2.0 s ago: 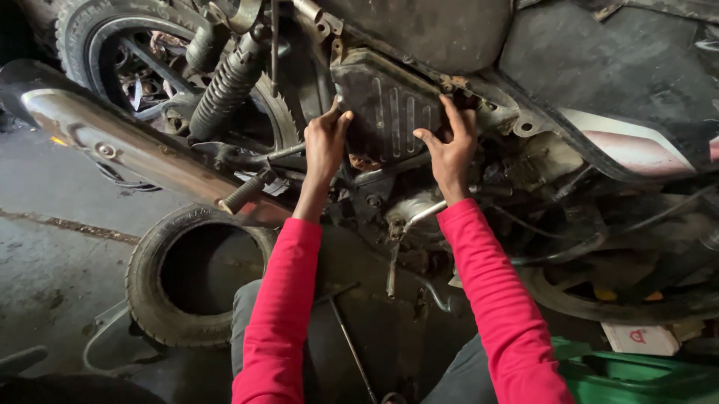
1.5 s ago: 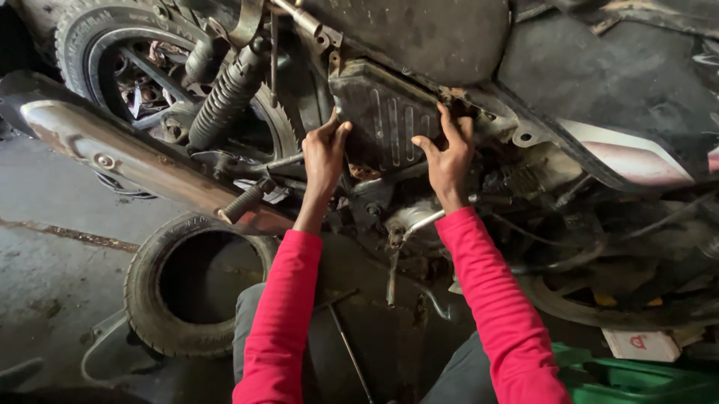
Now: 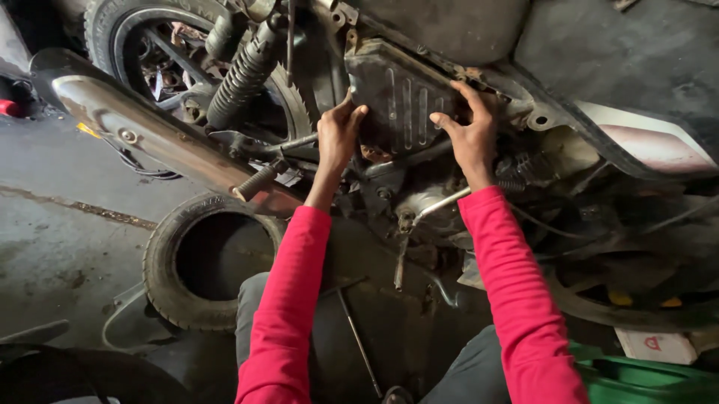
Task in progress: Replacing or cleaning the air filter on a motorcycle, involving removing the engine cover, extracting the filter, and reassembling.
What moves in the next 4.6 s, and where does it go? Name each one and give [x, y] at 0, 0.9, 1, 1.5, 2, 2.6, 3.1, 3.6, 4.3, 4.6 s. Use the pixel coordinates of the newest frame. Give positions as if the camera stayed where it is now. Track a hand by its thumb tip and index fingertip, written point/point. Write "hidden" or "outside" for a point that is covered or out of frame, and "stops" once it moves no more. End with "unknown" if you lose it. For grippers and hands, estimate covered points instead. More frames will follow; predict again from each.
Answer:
black air filter cover: [402, 101] [329, 209] [323, 223] [311, 246] [309, 254] [313, 254] [311, 226] [307, 221] [314, 235] [308, 271]
yellow air filter: hidden [369, 96] [369, 96] [369, 96] [371, 83] [370, 90] [366, 89] [359, 85] [307, 157] [272, 205]
left hand: [365, 107]/[354, 92] [259, 204]/[279, 219] [264, 228]/[280, 237] [267, 244]/[276, 240] [270, 248]/[275, 241] [278, 241]/[275, 234] [266, 210]/[269, 220] [265, 209]/[268, 214] [276, 213]/[279, 222] [264, 237]/[271, 231]
right hand: [431, 117]/[454, 84] [379, 229]/[380, 215] [359, 261]/[352, 253] [361, 161]/[375, 136] [366, 113]/[384, 113] [364, 118]/[383, 108] [359, 111]/[378, 113] [356, 114]/[370, 114] [341, 194]/[340, 162] [282, 253]/[279, 206]

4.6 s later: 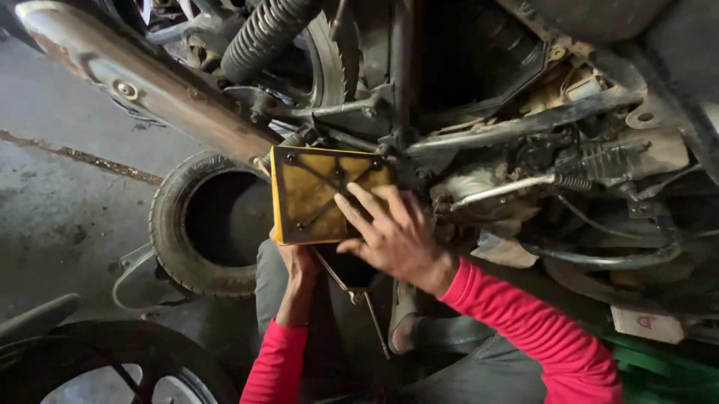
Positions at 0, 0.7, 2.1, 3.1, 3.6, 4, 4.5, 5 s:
black air filter cover: [351, 256] [340, 283] [360, 240] [350, 245] [341, 245] [350, 248] [361, 225] [355, 230]
yellow air filter: [333, 194] [334, 219] [382, 195] [374, 206] [380, 230] [380, 227] [382, 261] [377, 261]
left hand: [303, 216]/[307, 207] [286, 220]/[299, 213] [316, 199]/[311, 212] [307, 206]/[303, 209] [318, 221]/[304, 207] [328, 221]/[313, 214] [346, 244]/[333, 220] [341, 251]/[327, 226]
right hand: [338, 246]/[338, 194] [353, 230]/[345, 175] [406, 220]/[432, 189] [394, 226]/[404, 194] [397, 237]/[410, 210] [394, 238]/[402, 223] [393, 284]/[404, 267] [391, 286]/[395, 279]

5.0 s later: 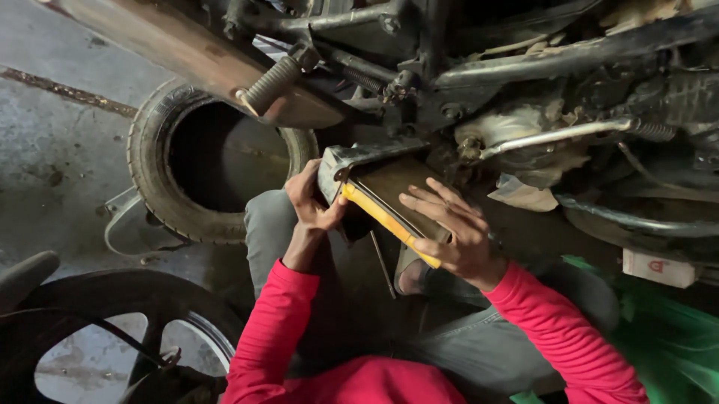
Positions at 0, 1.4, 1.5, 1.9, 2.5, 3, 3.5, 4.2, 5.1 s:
black air filter cover: [365, 168] [319, 197] [320, 197] [319, 194] [316, 195] [317, 196] [316, 198] [319, 193] [321, 190]
yellow air filter: [395, 211] [364, 188] [361, 187] [356, 184] [351, 185] [351, 187] [357, 189] [355, 186] [354, 181]
left hand: [349, 193]/[332, 163] [323, 172]/[315, 158] [323, 173]/[316, 161] [319, 165]/[303, 156] [320, 166]/[302, 158] [321, 164]/[303, 155] [319, 167]/[305, 158] [321, 162]/[304, 155] [317, 168]/[303, 150]
right hand: [409, 237]/[416, 232] [366, 185]/[375, 164] [365, 185]/[373, 166] [358, 185]/[365, 167] [351, 185]/[358, 167] [349, 183]/[356, 165] [355, 200]/[353, 192] [350, 198]/[347, 184] [354, 178]/[350, 176]

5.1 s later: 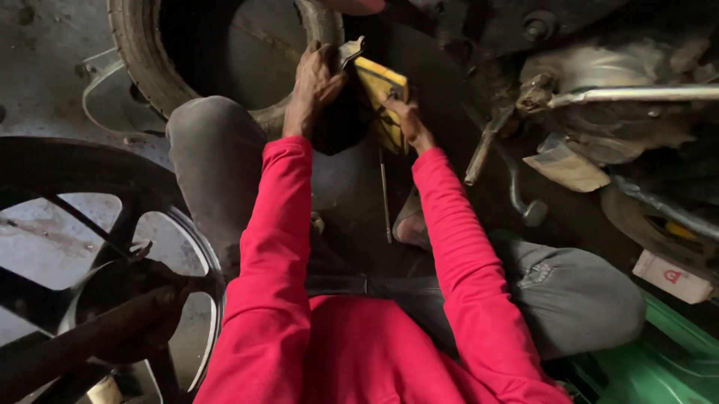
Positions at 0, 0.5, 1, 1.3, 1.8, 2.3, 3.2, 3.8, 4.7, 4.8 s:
black air filter cover: [340, 103] [315, 92] [307, 77] [315, 78] [313, 77] [317, 77] stops
yellow air filter: [383, 101] [350, 78] [341, 66] [336, 73] [333, 69] [350, 73] [340, 77] stops
left hand: [343, 74]/[330, 47] [307, 43]/[293, 31] [299, 33]/[288, 32] [288, 27]/[288, 28] [289, 30]/[289, 31] [288, 33]/[291, 31] [291, 31]/[293, 34] [290, 31]/[292, 31] stops
right hand: [384, 97]/[379, 95] [342, 59]/[355, 45] [330, 34]/[353, 0] [328, 61]/[346, 15] [328, 61]/[349, 19] [346, 60]/[374, 21] [338, 64]/[363, 26] stops

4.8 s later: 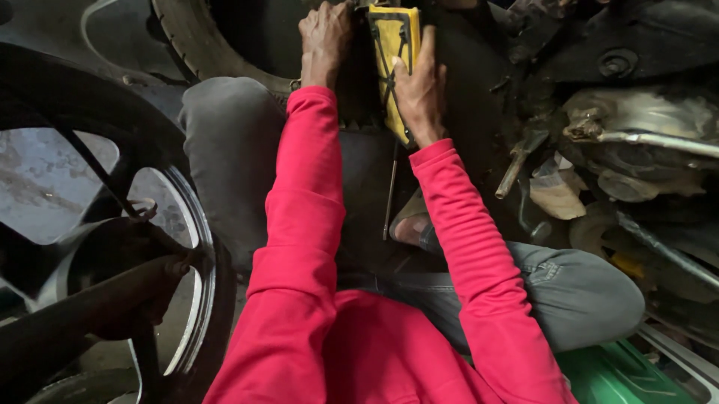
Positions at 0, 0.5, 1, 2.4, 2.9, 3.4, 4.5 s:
black air filter cover: [357, 70] [357, 70] [357, 70] hidden hidden [362, 76] [360, 84]
yellow air filter: [393, 70] [394, 70] [395, 66] [389, 64] [380, 50] [372, 37] [368, 48]
right hand: [395, 58]/[431, 24] [385, 68]/[392, 35] [388, 53]/[383, 54] [379, 34]/[383, 44] [425, 97]/[410, 103] [418, 85]/[423, 77] [411, 91]/[422, 72]

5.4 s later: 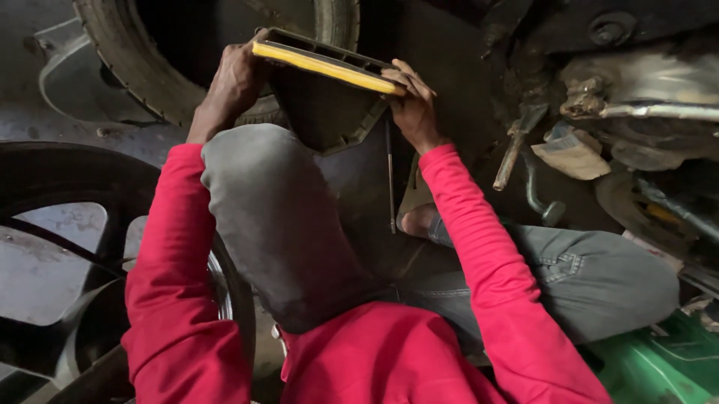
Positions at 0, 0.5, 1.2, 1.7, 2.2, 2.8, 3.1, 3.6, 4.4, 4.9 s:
black air filter cover: [328, 101] [330, 105] [328, 110] [324, 110] [330, 74] [309, 98] [324, 115] [380, 165] [585, 135] outside
yellow air filter: [329, 67] [333, 74] [321, 79] [315, 83] [318, 86] [327, 89] [366, 98] [472, 116] outside outside
left hand: [273, 55]/[272, 34] [269, 63]/[275, 45] [277, 72]/[282, 47] [281, 88]/[270, 65] [290, 84]/[286, 58] [285, 85]/[288, 49] [305, 109]/[301, 80] [375, 149]/[392, 51] [539, 51]/outside outside
right hand: [383, 91]/[385, 73] [384, 95]/[389, 77] [336, 88]/[337, 68] [332, 101]/[324, 68] [339, 94]/[329, 79] [355, 107]/[354, 89] [387, 108]/[385, 91] [459, 131]/[466, 107] outside [651, 98]/outside

